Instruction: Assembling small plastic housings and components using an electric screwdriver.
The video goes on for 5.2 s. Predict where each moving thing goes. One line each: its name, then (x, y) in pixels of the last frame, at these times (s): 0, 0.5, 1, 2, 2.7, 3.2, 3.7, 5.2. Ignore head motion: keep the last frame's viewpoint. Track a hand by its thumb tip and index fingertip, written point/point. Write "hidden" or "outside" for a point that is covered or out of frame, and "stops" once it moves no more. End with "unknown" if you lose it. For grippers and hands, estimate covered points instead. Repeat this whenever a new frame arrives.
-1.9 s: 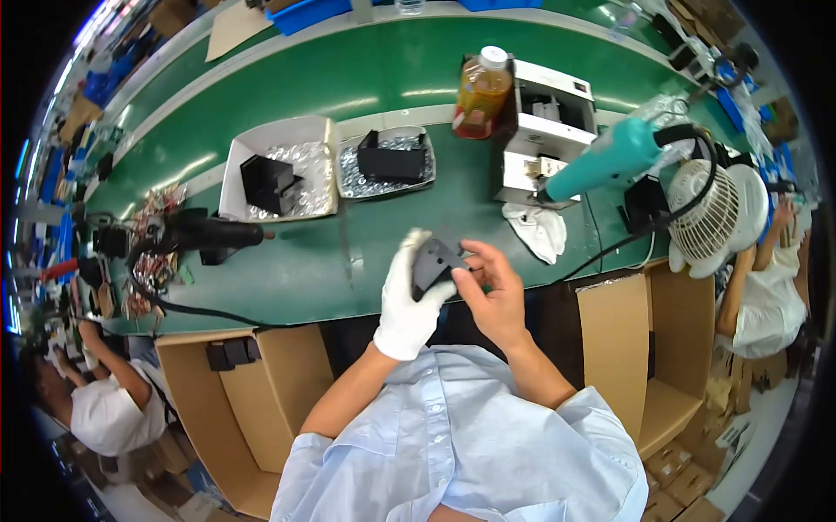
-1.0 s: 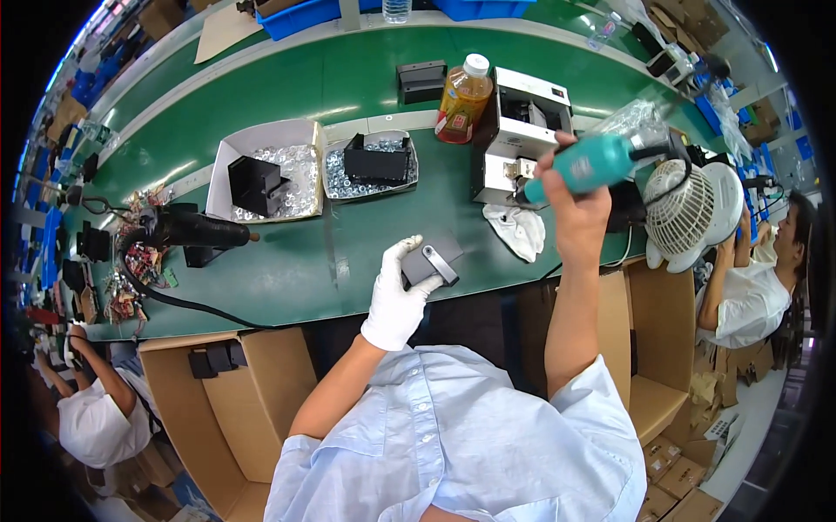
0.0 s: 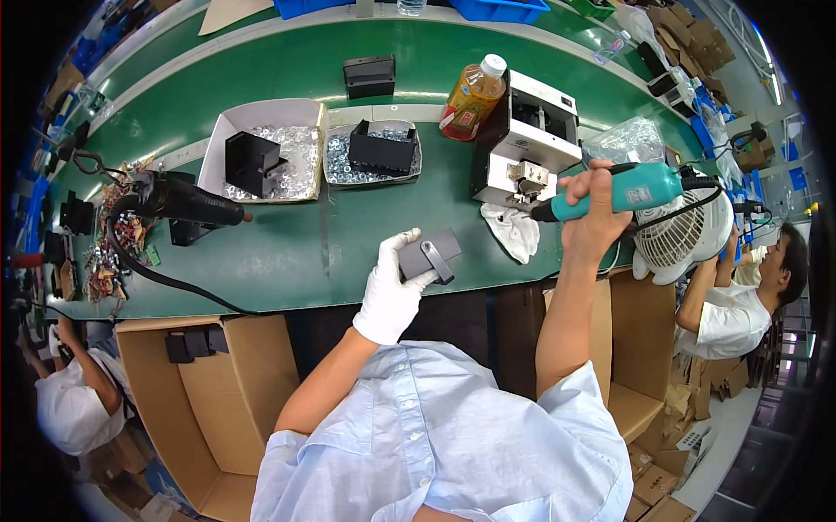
black plastic housing: (430, 256) (433, 253) (435, 253) (435, 253) (435, 253) (434, 255) (432, 257) (451, 248)
silver metal clip: (438, 261) (441, 256) (445, 257) (445, 257) hidden hidden (442, 257) (463, 246)
teal electric screwdriver: (611, 192) (594, 170) (619, 217) (637, 240) (660, 271) (649, 264) (608, 170) (514, 176)
black plastic housing: (370, 76) (370, 76) (323, 74) (332, 206) (325, 236) stops
left hand: (432, 278)/(410, 236) (431, 273)/(402, 226) (341, 95)/(332, 72) (348, 235)/(348, 205) (493, 285)/(498, 273) (481, 295)/(485, 266) (432, 278)/(408, 230) (454, 266)/(434, 225)
right hand: (595, 167)/(593, 163) (577, 151)/(578, 151) (605, 199)/(612, 186) (627, 234)/(626, 205) (650, 275)/(646, 237) (635, 256)/(634, 220) (582, 151)/(591, 144) (485, 177)/(501, 158)

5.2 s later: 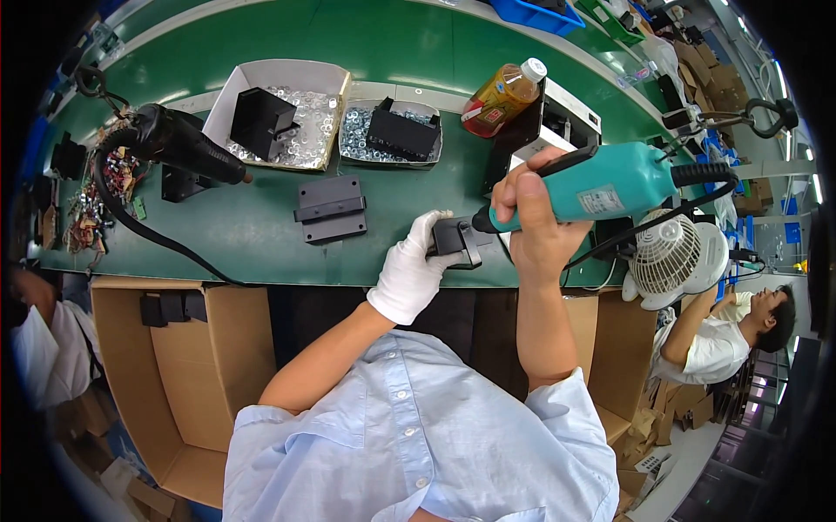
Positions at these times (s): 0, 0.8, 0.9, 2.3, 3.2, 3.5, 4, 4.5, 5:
black plastic housing: (457, 243) (420, 238) (420, 238) (191, 373) (161, 350) stops
silver metal clip: (469, 243) (436, 237) (436, 240) hidden hidden hidden hidden hidden hidden
teal electric screwdriver: (581, 187) (617, 229) (608, 185) stops
left hand: (455, 261)/(442, 216) (438, 260)/(416, 213) (436, 261)/(413, 214) (152, 340)/(150, 327) (149, 328)/(163, 332) (256, 279)/(235, 271) (244, 258)/(214, 246) (268, 243)/(273, 236) (260, 263)/(254, 254)
right hand: (520, 179)/(538, 162) (559, 236)/(598, 212) (553, 244)/(604, 223) (429, 280)/(424, 250) (447, 115)/(445, 89) outside outside outside outside

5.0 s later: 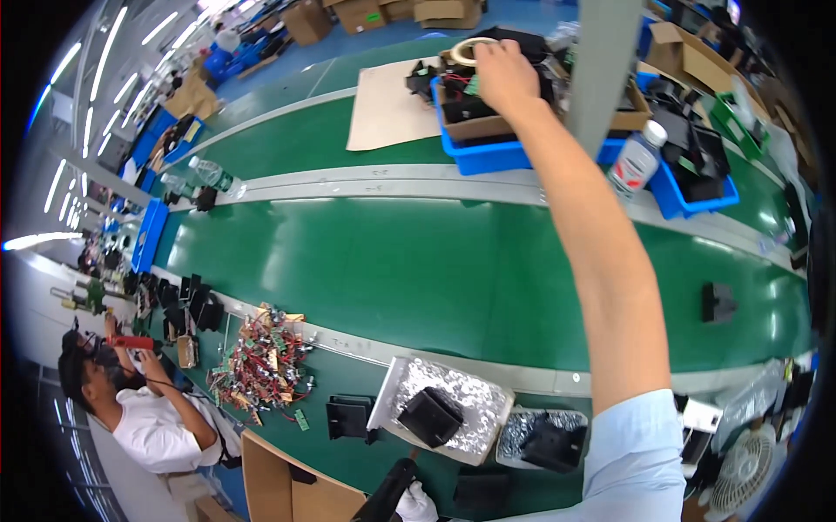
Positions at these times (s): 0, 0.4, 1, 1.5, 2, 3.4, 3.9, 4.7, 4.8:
roll of masking tape: (474, 51) (451, 55) (469, 61) (478, 50) outside outside outside outside outside
black plastic housing: (717, 303) (717, 303) (717, 303) (717, 303) (717, 303) (717, 303) (717, 303) (501, 324) (486, 354)
left hand: (415, 482)/(411, 473) (422, 482)/(412, 470) (420, 462)/(411, 452) (415, 479)/(410, 470) (425, 500)/(416, 490) outside outside outside outside
right hand: (490, 66)/(486, 55) (480, 67)/(482, 64) (491, 69)/(483, 67) (475, 56)/(467, 49) outside outside (547, 493)/(563, 473) (522, 377)/(519, 353) (508, 401)/(499, 380)

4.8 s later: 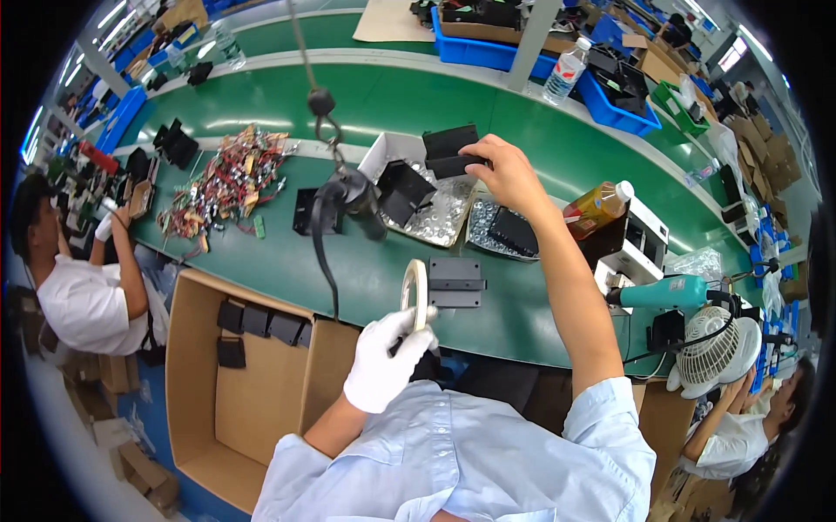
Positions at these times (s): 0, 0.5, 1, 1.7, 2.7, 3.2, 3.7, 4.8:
roll of masking tape: (415, 299) (425, 305) (439, 303) (447, 301) (451, 295) (460, 298) (464, 300) (483, 319)
left hand: (427, 341)/(433, 317) (445, 344)/(444, 319) (452, 346)/(459, 322) (457, 345)/(465, 321) (455, 340)/(472, 316) (465, 348)/(470, 319) (468, 350)/(470, 326) (475, 364)/(480, 340)
right hand: (477, 171)/(469, 150) (449, 329)/(451, 300) (467, 333)/(474, 305) (475, 331)/(484, 305) (483, 325)/(497, 303) (480, 336)/(498, 312) (481, 345)/(511, 317) (489, 340)/(509, 301)

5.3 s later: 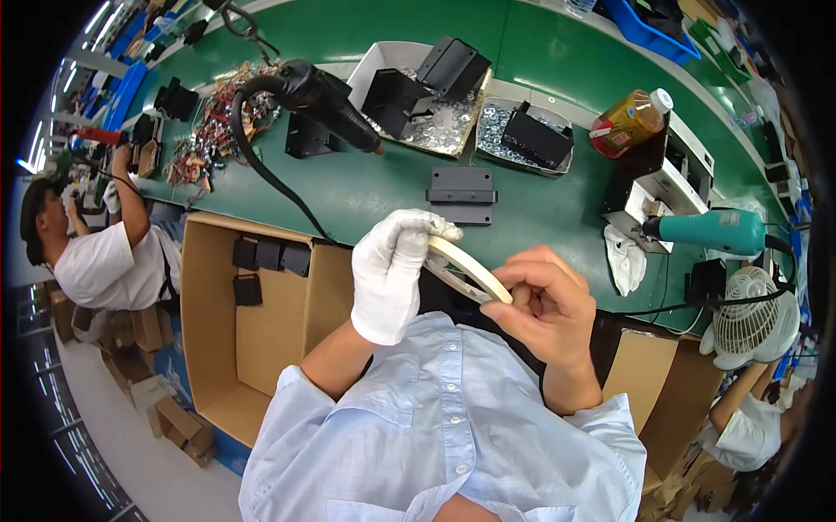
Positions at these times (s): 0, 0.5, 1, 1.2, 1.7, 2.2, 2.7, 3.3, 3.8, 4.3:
roll of masking tape: (468, 271) (483, 247) (488, 230) (481, 231) (483, 255) (464, 219) (456, 217) (481, 270) (415, 212) (409, 211)
strip of masking tape: hidden hidden hidden hidden hidden hidden hidden (530, 258) (507, 215) (460, 230)
left hand: (422, 229)/(440, 223) (420, 225)/(442, 192) (463, 253)/(468, 187) (454, 244)/(451, 183) (446, 288)/(487, 265) (476, 282)/(482, 222) (462, 283)/(479, 228) (445, 292)/(465, 253) (421, 230)/(427, 193) (422, 238)/(436, 215)
right hand: (483, 309)/(495, 279) (522, 265)/(529, 234) (506, 241)/(484, 236) (507, 239)/(486, 236) (519, 220)/(497, 217) (486, 258)/(514, 211) (496, 253)/(517, 207) (550, 257)/(564, 214) (563, 246)/(596, 213) (475, 248)/(473, 223)

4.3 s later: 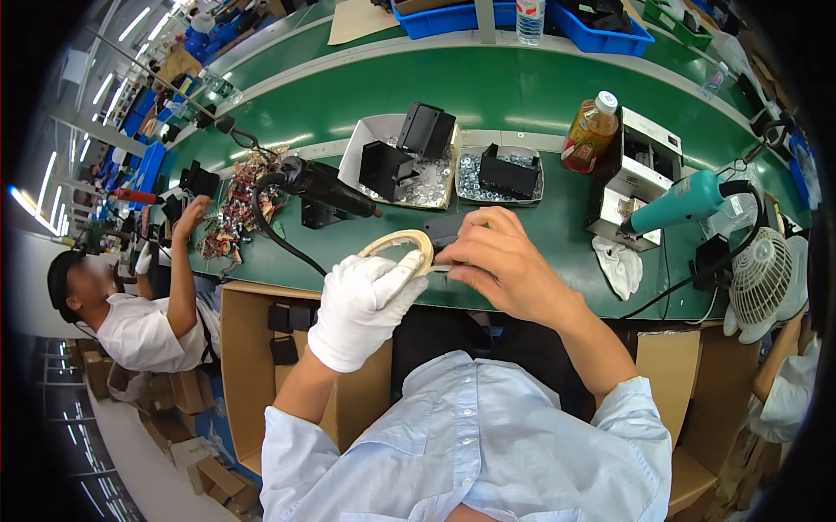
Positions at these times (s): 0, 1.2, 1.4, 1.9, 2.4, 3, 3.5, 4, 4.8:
teal electric screwdriver: (675, 205) (675, 205) (675, 205) (675, 205) (675, 205) (675, 205) (678, 203) (686, 217) (656, 176)
roll of masking tape: (395, 258) (431, 127) (443, 76) (442, 34) (460, 38) stops
strip of masking tape: (441, 268) (483, 78) (478, 46) hidden hidden hidden (594, 347) (591, 324) (622, 244)
left hand: (413, 280)/(418, 259) (402, 269)/(387, 246) (416, 267)/(412, 250) (414, 269)/(412, 255) (417, 267)/(411, 253) (557, 287)/(550, 230) (643, 240)/(642, 205) (647, 226)/(650, 219) (625, 209)/(625, 198)
right hand: (457, 281)/(451, 260) (461, 128)/(494, 69) (459, 67)/(488, 42) (453, 35)/(452, 43) (481, 40)/(504, 38) (558, 337)/(563, 328) (589, 353)/(597, 338) (590, 330)/(603, 309) (613, 236)/(621, 231)

